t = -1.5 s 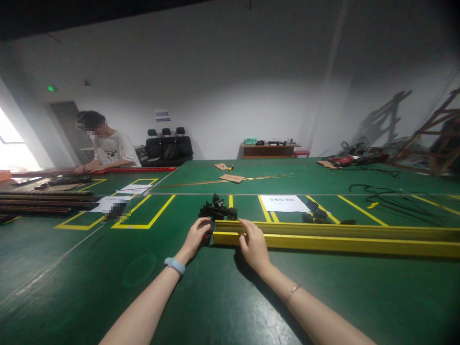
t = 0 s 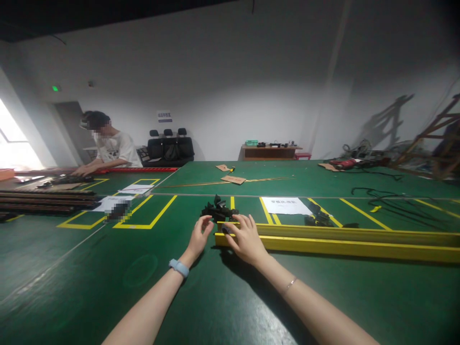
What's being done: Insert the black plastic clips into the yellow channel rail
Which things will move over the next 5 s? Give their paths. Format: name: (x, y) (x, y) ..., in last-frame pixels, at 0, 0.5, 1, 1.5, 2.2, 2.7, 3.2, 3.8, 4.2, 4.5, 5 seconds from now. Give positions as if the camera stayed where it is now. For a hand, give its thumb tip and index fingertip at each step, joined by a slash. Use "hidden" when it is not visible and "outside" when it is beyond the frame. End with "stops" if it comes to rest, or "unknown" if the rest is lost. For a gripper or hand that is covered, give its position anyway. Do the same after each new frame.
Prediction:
black plastic clip: (225, 229) hidden hidden hidden hidden hidden hidden (363, 235) stops
black plastic clip: hidden hidden hidden hidden hidden (298, 215) (241, 218) (227, 228) (219, 224) (203, 218) (210, 226)
left hand: (213, 224)/(212, 217) (225, 238)/(222, 218) (225, 238)/(222, 218) (225, 238)/(222, 218) (225, 237)/(223, 218) (225, 238)/(222, 219) (226, 238)/(224, 220) (228, 242)/(224, 220) (223, 233)/(215, 218) (209, 223)/(200, 215) (209, 225)/(208, 221)
right hand: (228, 236)/(225, 225) (241, 231)/(241, 232) (286, 237)/(281, 236) (326, 237)/(320, 234) (318, 219)/(316, 217) (296, 218)/(296, 215) (243, 217)/(236, 218) (233, 233)/(234, 219) (229, 233)/(229, 220) (252, 221)/(248, 212) (253, 224)/(248, 217)

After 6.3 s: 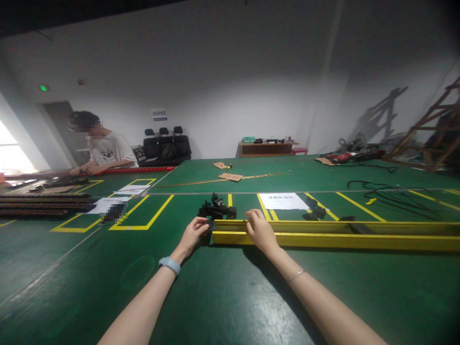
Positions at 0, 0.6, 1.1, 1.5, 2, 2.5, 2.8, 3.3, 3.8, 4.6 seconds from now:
black plastic clip: (209, 226) (209, 227) (224, 226) (224, 226) hidden hidden hidden hidden (348, 228) (348, 228)
black plastic clip: hidden hidden hidden hidden hidden hidden hidden (306, 211) (237, 213) (219, 222)
left hand: (208, 225)/(207, 221) (207, 223)/(208, 226) (215, 228)/(217, 229) (220, 236)/(218, 219) (220, 236)/(218, 219) (220, 236)/(219, 219) (220, 236)/(219, 219) (220, 236)/(218, 218) (220, 236)/(219, 218) (219, 230)/(218, 218)
right hand: (250, 222)/(246, 216) (250, 222)/(245, 217) (238, 229)/(233, 222) (224, 240)/(223, 228) (285, 235)/(280, 231) (340, 233)/(335, 228) (319, 212)/(318, 213) (304, 215)/(305, 214) (242, 212)/(242, 208) (230, 225)/(229, 216)

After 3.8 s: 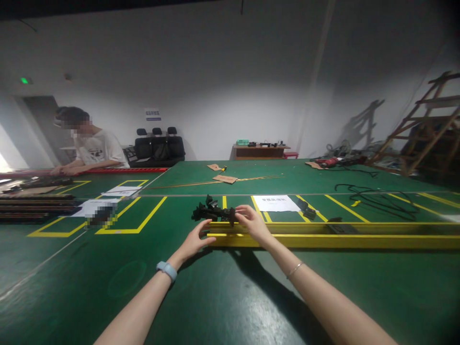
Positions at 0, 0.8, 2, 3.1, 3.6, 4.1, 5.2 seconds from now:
black plastic clip: (232, 215) (214, 224) (202, 230) stops
left hand: (215, 238)/(214, 220) (214, 232)/(213, 220) (202, 226)/(203, 224) (203, 225)/(204, 224) stops
right hand: (238, 214)/(237, 210) (225, 227)/(224, 218) (247, 219)/(242, 214) stops

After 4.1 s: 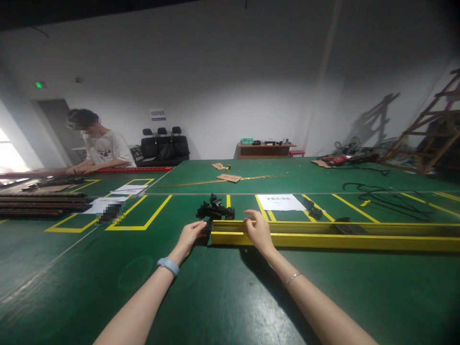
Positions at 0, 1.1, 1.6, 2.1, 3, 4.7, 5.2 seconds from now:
black plastic clip: (206, 228) (209, 228) (221, 226) (224, 227) (315, 225) hidden (334, 228)
left hand: (207, 223)/(209, 222) (210, 223)/(211, 223) (208, 220)/(216, 229) unknown
right hand: (249, 219)/(245, 214) (249, 219)/(244, 215) (247, 222)/(241, 216) (221, 241)/(219, 230) (308, 232)/(307, 230) unknown

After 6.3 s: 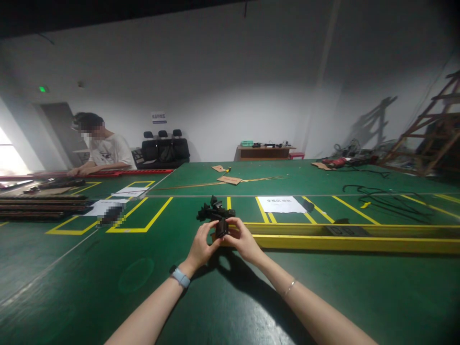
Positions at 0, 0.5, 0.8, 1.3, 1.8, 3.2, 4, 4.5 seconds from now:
black plastic clip: (222, 228) (210, 222) (202, 223) (208, 229) (209, 229) (210, 230) (229, 228) (228, 229)
left hand: (222, 238)/(219, 223) (214, 231)/(208, 215) (205, 224)/(202, 216) (209, 227)/(209, 226) (210, 226)/(210, 229) (212, 224)/(212, 230) (214, 224)/(218, 227) (223, 236)/(220, 221)
right hand: (224, 237)/(227, 224) (235, 234)/(230, 214) (248, 227)/(245, 211) (246, 230)/(241, 218) (246, 230)/(241, 220) (245, 230)/(240, 221) (245, 230)/(240, 221) (223, 240)/(224, 233)

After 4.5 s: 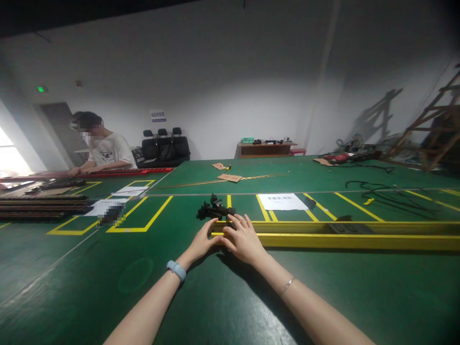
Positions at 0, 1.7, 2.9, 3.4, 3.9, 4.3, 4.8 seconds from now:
black plastic clip: (228, 228) (324, 227) hidden hidden hidden hidden hidden
black plastic clip: (345, 218) (345, 218) (345, 218) (299, 220) (260, 221) (234, 222) (215, 228)
left hand: (223, 235)/(220, 220) (221, 237)/(219, 219) (222, 236)/(220, 219) (223, 236)/(220, 219) (222, 237)/(220, 220) (218, 232)/(219, 220) (212, 225)/(215, 225)
right hand: (223, 239)/(224, 232) (315, 225)/(317, 226) unknown

